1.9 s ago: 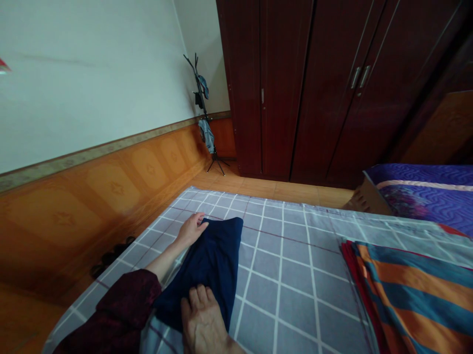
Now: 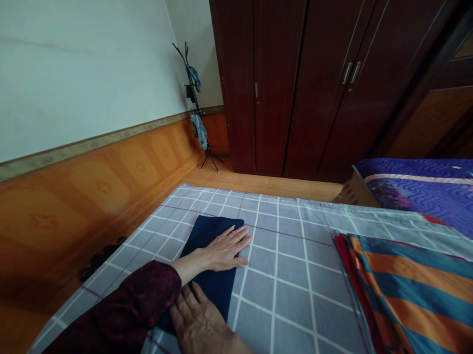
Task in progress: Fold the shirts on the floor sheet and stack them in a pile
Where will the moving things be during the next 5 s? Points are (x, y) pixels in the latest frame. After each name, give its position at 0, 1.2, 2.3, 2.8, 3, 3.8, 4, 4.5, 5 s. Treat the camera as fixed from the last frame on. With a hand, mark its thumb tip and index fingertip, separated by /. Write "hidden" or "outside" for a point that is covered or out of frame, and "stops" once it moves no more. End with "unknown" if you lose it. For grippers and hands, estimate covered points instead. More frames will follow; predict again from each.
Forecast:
left hand: (249, 263)/(253, 237) (250, 251)/(252, 224) (233, 242)/(233, 219) (231, 218)/(229, 205) (229, 216)/(227, 203) (224, 242)/(225, 220) (227, 255)/(230, 229) stops
right hand: (165, 347)/(166, 299) (168, 331)/(158, 311) (167, 332)/(159, 314) (166, 331)/(163, 312) (170, 334)/(165, 314) outside/(159, 314) (160, 341)/(170, 285) (185, 304)/(192, 265) (150, 352)/(162, 289)

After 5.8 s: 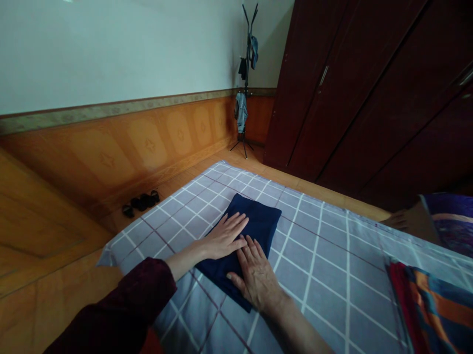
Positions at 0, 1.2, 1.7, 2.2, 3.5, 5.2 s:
navy blue shirt: (238, 248) (234, 248) (235, 247) (273, 295) (406, 345) outside
left hand: (247, 242)/(250, 220) (213, 246)/(208, 240) (221, 250)/(216, 241) (262, 308)/(255, 308) unknown
right hand: (228, 276)/(234, 246) (266, 244)/(275, 225) (257, 262)/(270, 235) (339, 341)/(333, 304) outside outside

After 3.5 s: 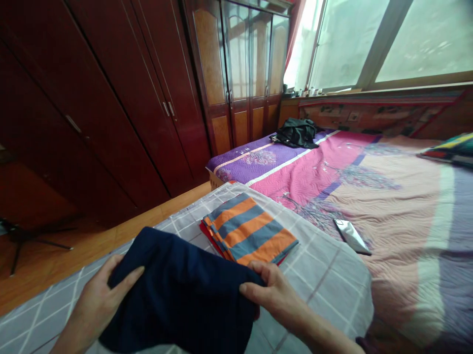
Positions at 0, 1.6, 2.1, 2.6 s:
navy blue shirt: (185, 292) (241, 238) stops
right hand: (239, 288)/(242, 289) (220, 215)/(222, 203) unknown

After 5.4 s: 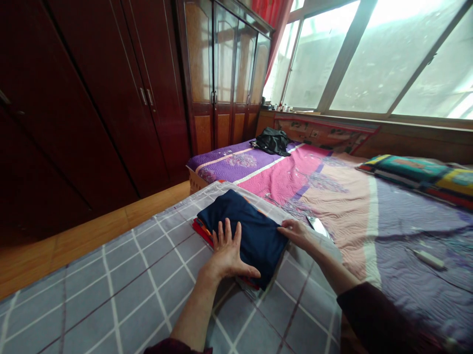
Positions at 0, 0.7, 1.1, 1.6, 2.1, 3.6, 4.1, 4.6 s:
orange and blue striped shirt: (205, 228) (205, 228) (205, 228) (205, 228) (236, 263) hidden hidden outside
red shirt: (202, 231) (202, 231) (202, 231) (202, 231) (224, 257) hidden hidden hidden
red shirt: (199, 232) (199, 232) (199, 232) (199, 232) (220, 258) hidden hidden hidden
left hand: (259, 279)/(238, 223) (260, 278)/(235, 223) (261, 277)/(235, 222) (261, 276)/(236, 222) (202, 323)/(188, 275) unknown
right hand: (280, 226)/(281, 229) (247, 200)/(252, 199) (224, 198)/(232, 196) (252, 213)/(258, 212) (248, 212)/(255, 214) unknown

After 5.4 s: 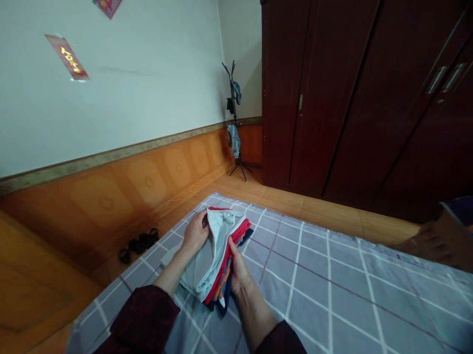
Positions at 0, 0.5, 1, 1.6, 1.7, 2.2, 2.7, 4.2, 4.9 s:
red shirt: (224, 265) (221, 269) (225, 259) (226, 258) (225, 257) (223, 265) (225, 266) (221, 273) (218, 278)
red shirt: (221, 265) (218, 268) (224, 254) (224, 253) (224, 253) (221, 263) (223, 264) (208, 251) (213, 266)
pale gray shirt: (209, 251) (206, 252) (207, 250) (209, 252) (207, 252) (203, 252) (206, 253) (154, 258) (190, 262)
left hand: (211, 223)/(213, 213) (208, 225)/(211, 229) (203, 259)/(201, 270) (217, 225)/(214, 229) (210, 220)/(211, 223) (190, 227)/(187, 238) (205, 233)/(205, 228) (212, 198)/(208, 199) (231, 212)/(233, 214)
right hand: (227, 238)/(213, 240) (227, 238)/(213, 240) (228, 238)/(213, 239) (227, 238)/(214, 238) (227, 238)/(213, 239) (228, 238)/(212, 241) (227, 238)/(215, 239) (229, 240)/(226, 236) (230, 240)/(226, 234)

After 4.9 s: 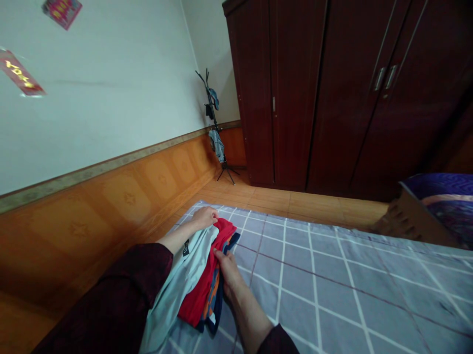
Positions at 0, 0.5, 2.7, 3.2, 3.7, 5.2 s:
red shirt: (206, 293) (206, 293) (194, 266) (203, 269) (204, 290) (203, 292)
red shirt: (201, 280) (202, 279) hidden (159, 317) hidden (185, 289)
pale gray shirt: (176, 280) (178, 278) hidden (162, 263) hidden (179, 259)

